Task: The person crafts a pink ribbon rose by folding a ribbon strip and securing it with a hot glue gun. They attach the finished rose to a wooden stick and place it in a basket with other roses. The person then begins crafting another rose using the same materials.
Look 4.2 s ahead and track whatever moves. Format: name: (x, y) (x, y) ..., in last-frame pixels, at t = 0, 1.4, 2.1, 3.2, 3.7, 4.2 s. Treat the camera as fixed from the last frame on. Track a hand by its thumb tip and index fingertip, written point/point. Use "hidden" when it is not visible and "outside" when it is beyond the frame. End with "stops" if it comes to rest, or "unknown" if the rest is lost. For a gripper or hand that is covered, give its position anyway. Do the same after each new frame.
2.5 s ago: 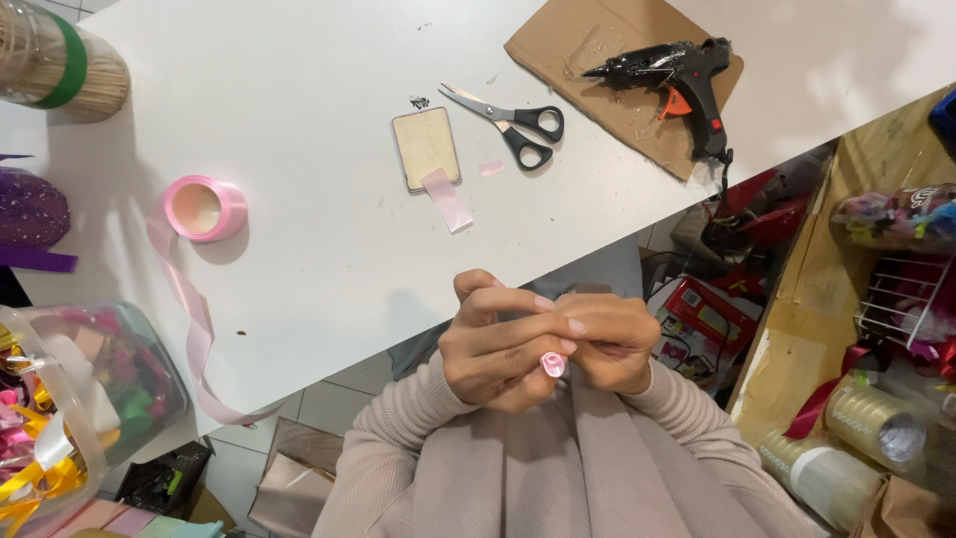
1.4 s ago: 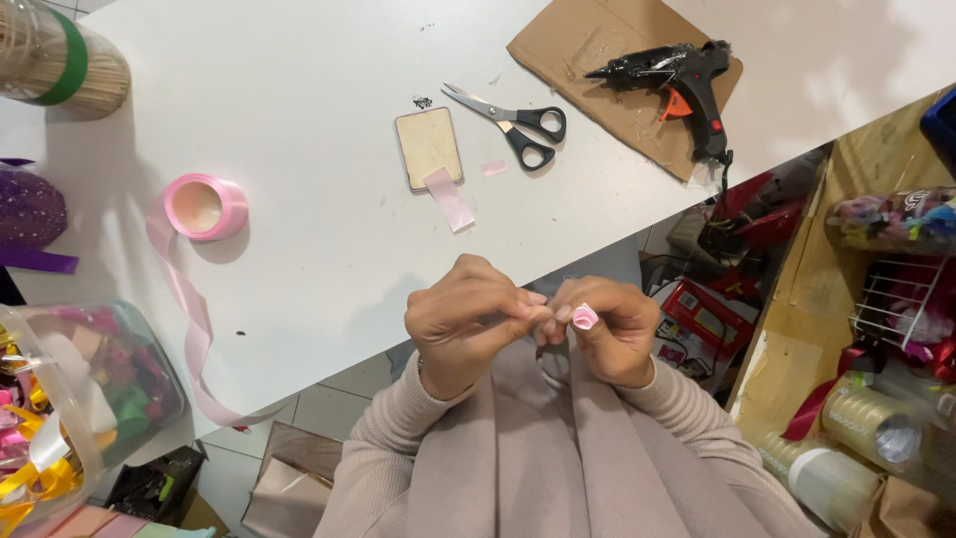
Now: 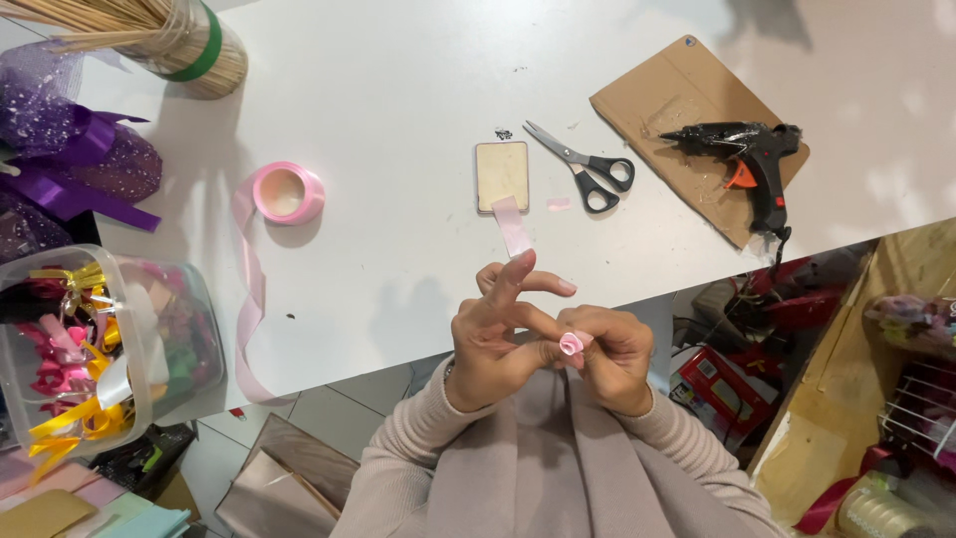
pink ribbon rose on wooden stick: (571, 345) (548, 304) (539, 314) (551, 312) (514, 302) (608, 202)
left hand: (580, 351)/(531, 245) (539, 307)/(538, 297) (544, 314)/(461, 232) (568, 369)/(521, 248) (510, 295)/(496, 288) (514, 251)/(511, 254)
right hand: (574, 336)/(561, 355) (539, 316)/(545, 311) (532, 319)/(546, 318) (542, 322)/(557, 319) (531, 317)/(536, 311) (614, 216)/(624, 216)

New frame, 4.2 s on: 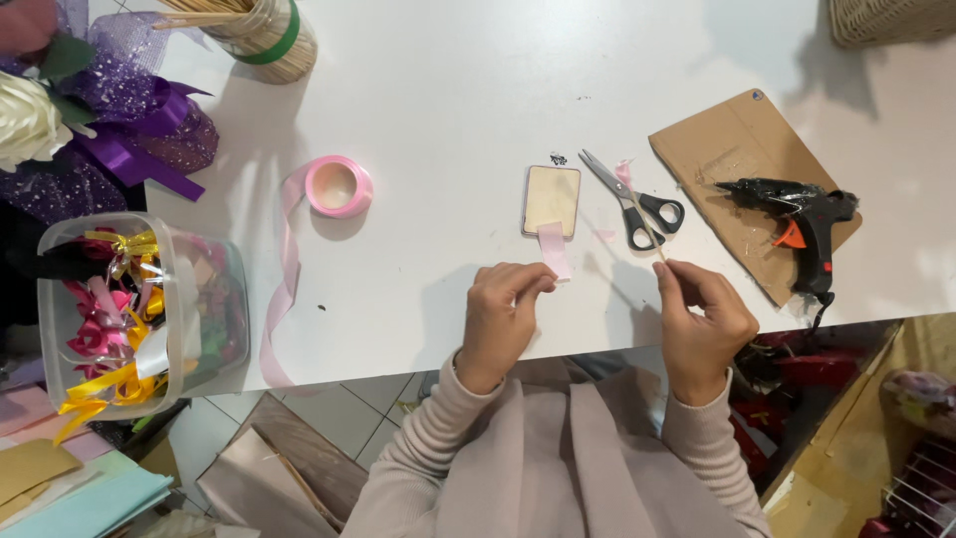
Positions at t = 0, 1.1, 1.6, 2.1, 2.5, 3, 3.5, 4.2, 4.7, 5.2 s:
pink ribbon rose on wooden stick: (654, 242) (678, 253) (668, 244) (622, 219) (621, 225) (643, 224) stops
short pink ribbon strip: (554, 251) hidden hidden (663, 296) (667, 294) (673, 292) (753, 336) (756, 323) (755, 338) (759, 341)
black hot glue gun: (804, 208) (804, 208) (804, 208) (804, 208) (813, 210) (836, 238) (935, 281) (917, 381) (853, 415) (845, 412)
left hand: (557, 278)/(554, 281) (511, 265)/(513, 266) (663, 316)/(662, 309) (651, 296)/(641, 296) (627, 288)/(622, 288) (676, 323)/(648, 271) (733, 335)/(713, 283) (713, 324)/(704, 334) (710, 339)/(701, 352) (715, 343)/(705, 357)
right hand: (662, 259)/(672, 261) (746, 294)/(767, 297) (763, 395)/(793, 397) unknown

